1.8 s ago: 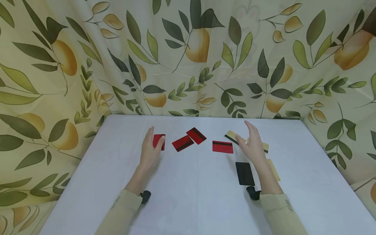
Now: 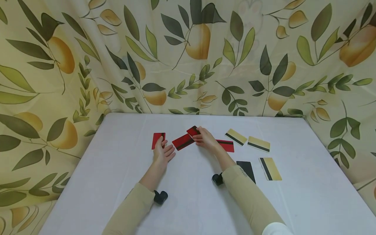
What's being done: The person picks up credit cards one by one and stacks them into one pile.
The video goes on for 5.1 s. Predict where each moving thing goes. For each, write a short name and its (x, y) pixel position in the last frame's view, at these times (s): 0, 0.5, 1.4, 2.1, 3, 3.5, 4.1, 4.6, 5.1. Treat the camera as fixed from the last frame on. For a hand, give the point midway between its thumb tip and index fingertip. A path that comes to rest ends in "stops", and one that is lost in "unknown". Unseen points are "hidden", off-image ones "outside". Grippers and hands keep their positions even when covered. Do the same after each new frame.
red card with dark stripe: (183, 142) (183, 142) (183, 142) (183, 143) (182, 144) (185, 143) (191, 146) (195, 153) (197, 160)
left hand: (172, 138) (173, 139) (172, 139) (173, 139) (179, 144) (182, 145) (188, 149) (191, 155) (193, 160)
right hand: (205, 128) (203, 128) (203, 128) (202, 133) (200, 139) (202, 141) (209, 145) (212, 153) (214, 160)

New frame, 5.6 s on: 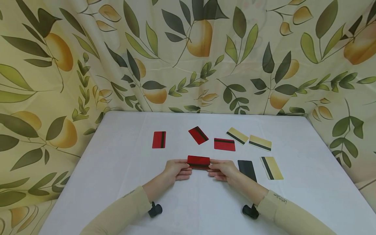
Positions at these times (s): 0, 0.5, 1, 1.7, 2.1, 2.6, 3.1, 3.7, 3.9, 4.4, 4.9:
left hand: (195, 162) (195, 161) (196, 161) (196, 161) (196, 161) (196, 161) (192, 159) (165, 142) (157, 140) (150, 134) (151, 132)
right hand: (216, 161) (216, 161) (216, 161) (215, 161) (215, 161) (216, 161) (218, 156) (206, 141) (200, 137) (189, 132) (180, 132)

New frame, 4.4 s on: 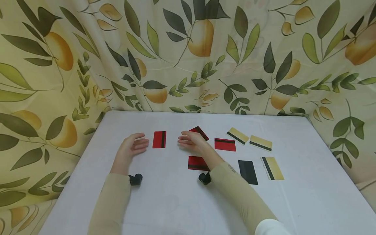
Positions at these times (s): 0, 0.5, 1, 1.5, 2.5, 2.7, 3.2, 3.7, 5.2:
red card with black stripe: (159, 139) (159, 139) (159, 139) (161, 139) (161, 140) (163, 139) (169, 140) (175, 146) (195, 150)
left hand: (150, 134) (151, 132) (156, 133) (156, 133) (163, 137) (165, 138) (171, 139) (177, 144) (192, 149)
right hand: (189, 132) (181, 132) (179, 133) (179, 134) (181, 133) (182, 133) (184, 136) (190, 140) (211, 148)

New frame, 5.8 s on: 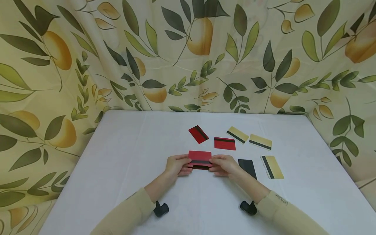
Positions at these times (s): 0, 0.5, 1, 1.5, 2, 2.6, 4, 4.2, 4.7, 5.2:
left hand: (197, 157) (197, 159) (197, 159) (197, 159) (197, 159) (197, 159) (191, 143) (189, 135) (187, 122) (189, 119)
right hand: (216, 158) (217, 159) (216, 159) (216, 159) (216, 159) (216, 159) (224, 144) (225, 140) (223, 137) (221, 137)

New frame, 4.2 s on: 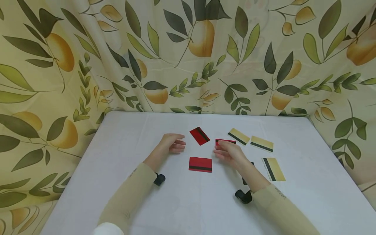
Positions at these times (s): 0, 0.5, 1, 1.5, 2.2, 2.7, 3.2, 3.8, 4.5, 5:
left hand: (190, 136) (188, 123) (190, 120) (195, 120) stops
right hand: (226, 141) (224, 138) (222, 138) (221, 138) stops

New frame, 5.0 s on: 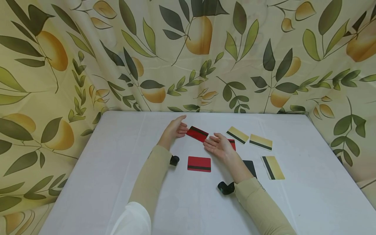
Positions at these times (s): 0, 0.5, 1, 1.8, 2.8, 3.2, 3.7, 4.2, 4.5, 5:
red card with dark stripe: (197, 134) (197, 135) (196, 136) (197, 137) (198, 136) (198, 140) (199, 148) (200, 156) (200, 159) (199, 162)
left hand: (194, 122) (193, 123) (191, 126) (194, 132) (195, 136) (196, 140) (196, 148) (197, 155) (197, 159) (196, 162)

